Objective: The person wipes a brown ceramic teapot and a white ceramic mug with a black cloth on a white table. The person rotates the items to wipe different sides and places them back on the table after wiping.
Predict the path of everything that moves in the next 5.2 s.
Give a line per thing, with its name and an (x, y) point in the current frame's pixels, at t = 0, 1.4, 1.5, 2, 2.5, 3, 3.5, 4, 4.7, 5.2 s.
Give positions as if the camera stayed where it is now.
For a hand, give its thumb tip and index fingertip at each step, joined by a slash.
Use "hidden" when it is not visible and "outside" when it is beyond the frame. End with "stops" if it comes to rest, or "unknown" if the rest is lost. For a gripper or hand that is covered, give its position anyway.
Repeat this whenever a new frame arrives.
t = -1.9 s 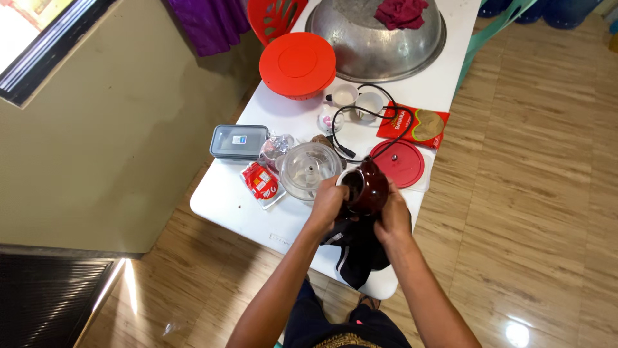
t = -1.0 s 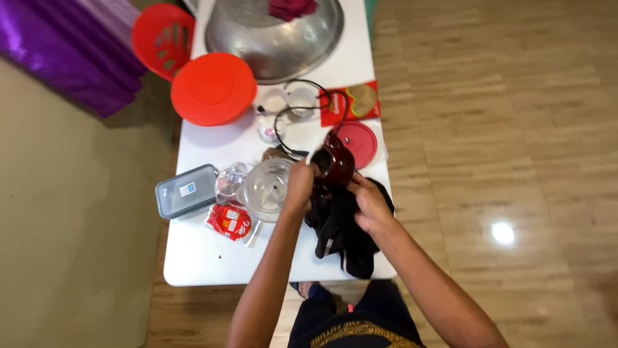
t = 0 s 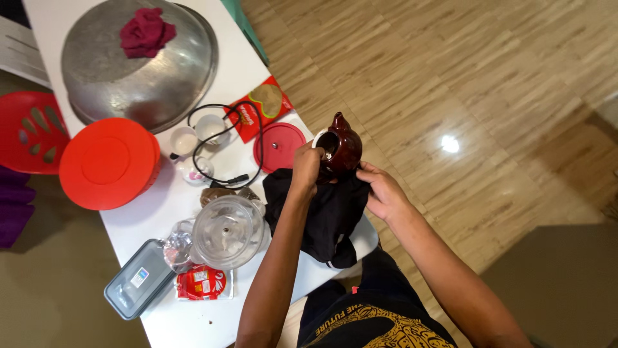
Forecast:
brown ceramic teapot: (338, 148) (306, 155) (303, 152) (315, 160) (296, 166) (295, 166) (301, 177) (291, 167) (291, 172) (297, 173)
black cloth: (328, 215) (320, 217) (320, 217) (325, 215) (319, 218) (317, 220) (323, 221) (318, 219) (320, 227) (321, 220)
left hand: (323, 152)/(332, 147) (293, 163)/(299, 157) (290, 162)/(296, 157) (301, 167)/(310, 160) (285, 174)/(293, 167) (283, 176)/(290, 168) (291, 184)/(298, 177) (282, 177)/(289, 170) (281, 181)/(288, 175) (285, 181)/(291, 177)
right hand: (357, 172)/(348, 162) (321, 172)/(314, 164) (322, 175)/(313, 165) (332, 155)/(327, 148) (328, 162)/(318, 156) (324, 179)/(313, 172) (319, 154)/(315, 146) (329, 172)/(321, 166) (313, 175)/(306, 169) (326, 148)/(323, 140)

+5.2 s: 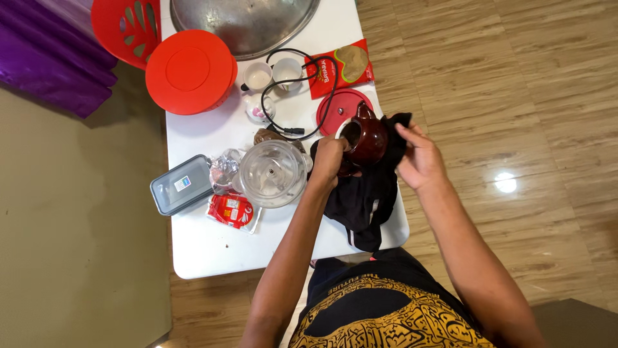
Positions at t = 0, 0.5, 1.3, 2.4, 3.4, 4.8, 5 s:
brown ceramic teapot: (365, 138) (355, 132) (270, 161) (207, 222) (206, 236) stops
white ceramic mug with colored stripes: (287, 74) (287, 74) (287, 74) (287, 74) (280, 74) (278, 140) (278, 139)
black cloth: (365, 193) (356, 200) (322, 202) (291, 192) stops
left hand: (346, 144)/(353, 143) (338, 138)/(346, 134) (261, 167)/(266, 163) (209, 225)/(200, 231) (208, 177)/(179, 168) (245, 123)/(238, 115) (249, 121)/(265, 128)
right hand: (400, 128)/(399, 120) (372, 158)/(367, 149) (319, 180)/(312, 170) (216, 189)/(215, 161) (258, 88)/(262, 88) (271, 123)/(266, 128) (269, 128)/(265, 132)

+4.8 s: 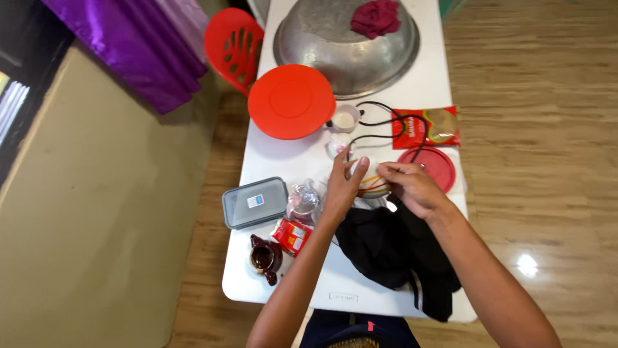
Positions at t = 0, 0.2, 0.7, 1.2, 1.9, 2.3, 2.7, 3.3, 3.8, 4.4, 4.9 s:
white ceramic mug with colored stripes: (373, 183) (373, 183) (358, 174) (383, 191) (412, 195) (419, 199) (427, 196) (433, 201) (386, 194) (396, 204) (389, 205)
black cloth: (396, 251) (396, 251) (431, 241) (419, 242) (433, 262) (435, 264) (435, 262) (437, 268) (426, 257) (426, 262) (434, 273)
left hand: (364, 163)/(347, 150) (363, 160)/(369, 169) (345, 152)/(351, 164) (375, 165)/(379, 171) (405, 170)/(403, 174) (407, 170)/(403, 178) (411, 168)/(416, 173) (417, 165)/(415, 172) (362, 170)/(359, 173) (373, 179)/(380, 191) (370, 176)/(368, 187)
right hand: (386, 168)/(376, 171) (385, 173)/(375, 175) (362, 232)/(359, 218) (411, 191)/(406, 182) (411, 207)/(399, 195) (414, 214)/(406, 200) (425, 196)/(416, 186) (409, 204)/(401, 191) (400, 190)/(392, 177) (409, 180)/(401, 173) (402, 197)/(402, 187)

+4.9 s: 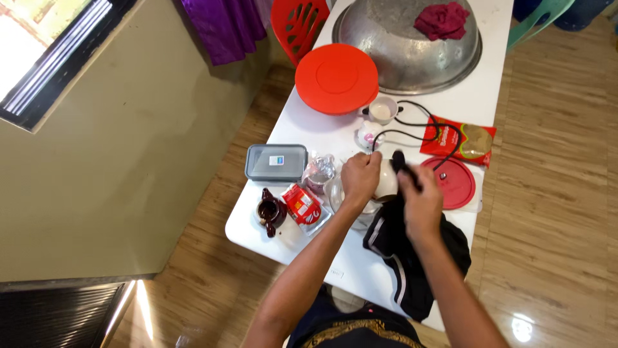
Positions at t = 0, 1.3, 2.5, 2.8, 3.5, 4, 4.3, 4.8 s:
white ceramic mug with colored stripes: (384, 180) (406, 183) (377, 192) (405, 177) (410, 211) (368, 176) (375, 189) (422, 205)
black cloth: (408, 249) (413, 250) (405, 249) (410, 248) (429, 274) (423, 239) (418, 242) (410, 254)
left hand: (376, 152)/(373, 165) (405, 155)/(399, 170) (372, 157)/(369, 170) (399, 153)/(391, 172) (401, 183)/(396, 203) (360, 150)/(363, 161) (379, 161)/(371, 173) (424, 178)/(417, 189)
right hand: (399, 175)/(402, 167) (422, 182)/(429, 171) (399, 171)/(395, 174) (416, 201)/(423, 191) (440, 212)/(442, 202) (383, 185)/(390, 180) (397, 180)/(407, 178) (445, 206)/(447, 201)

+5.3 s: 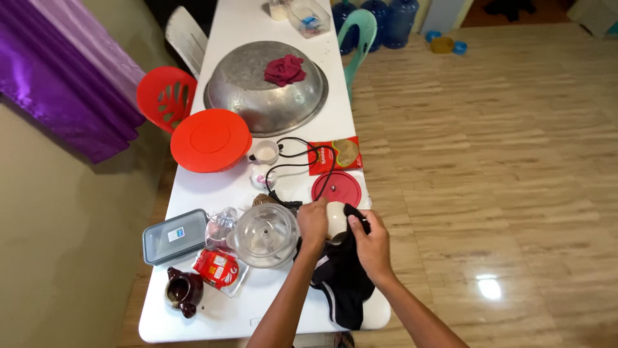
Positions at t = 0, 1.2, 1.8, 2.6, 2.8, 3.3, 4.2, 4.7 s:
white ceramic mug with colored stripes: (335, 220) (287, 218) (326, 204) (249, 222) (256, 225) (294, 214) (316, 228) (305, 233)
black cloth: (345, 276) (323, 274) (333, 278) (320, 267) (321, 273) (315, 278) (335, 284) (344, 288)
left hand: (321, 201)/(324, 211) (274, 194)/(278, 206) (312, 188)/(313, 202) (227, 210)/(236, 225) (232, 205)/(240, 219) (283, 191)/(287, 205) (301, 204)/(309, 212) (323, 257)/(289, 217)
right hand: (352, 215)/(355, 211) (296, 224)/(300, 219) (332, 211)/(337, 204) (257, 233)/(260, 222) (251, 204)/(256, 196) (300, 195)/(306, 191) (327, 197)/(321, 203) (312, 197)/(307, 203)

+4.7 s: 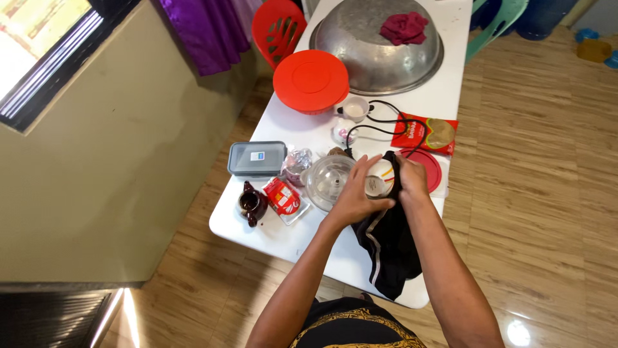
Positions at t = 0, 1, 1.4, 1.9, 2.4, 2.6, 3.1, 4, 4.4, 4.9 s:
white ceramic mug with colored stripes: (380, 178) (338, 172) (338, 171) (338, 169) (342, 164) (340, 168) (341, 165) stops
black cloth: (391, 242) (389, 219) (387, 214) (384, 209) (382, 206) (384, 206) (389, 208) (389, 200) stops
left hand: (391, 202)/(376, 155) (342, 181)/(338, 153) (338, 181)/(337, 152) (339, 180)/(339, 149) (344, 183)/(337, 153) (335, 177)/(341, 148) (349, 180)/(339, 150) (333, 176)/(336, 148) (335, 175)/(337, 148) (340, 178)/(335, 149)
right hand: (397, 151)/(389, 155) (343, 170)/(341, 160) (347, 164)/(341, 158) (345, 164)/(339, 158) (354, 164)/(346, 157) (344, 165)/(338, 157) (355, 166)/(357, 158) (343, 168)/(346, 161) (338, 162)/(338, 154) (346, 161)/(344, 154)

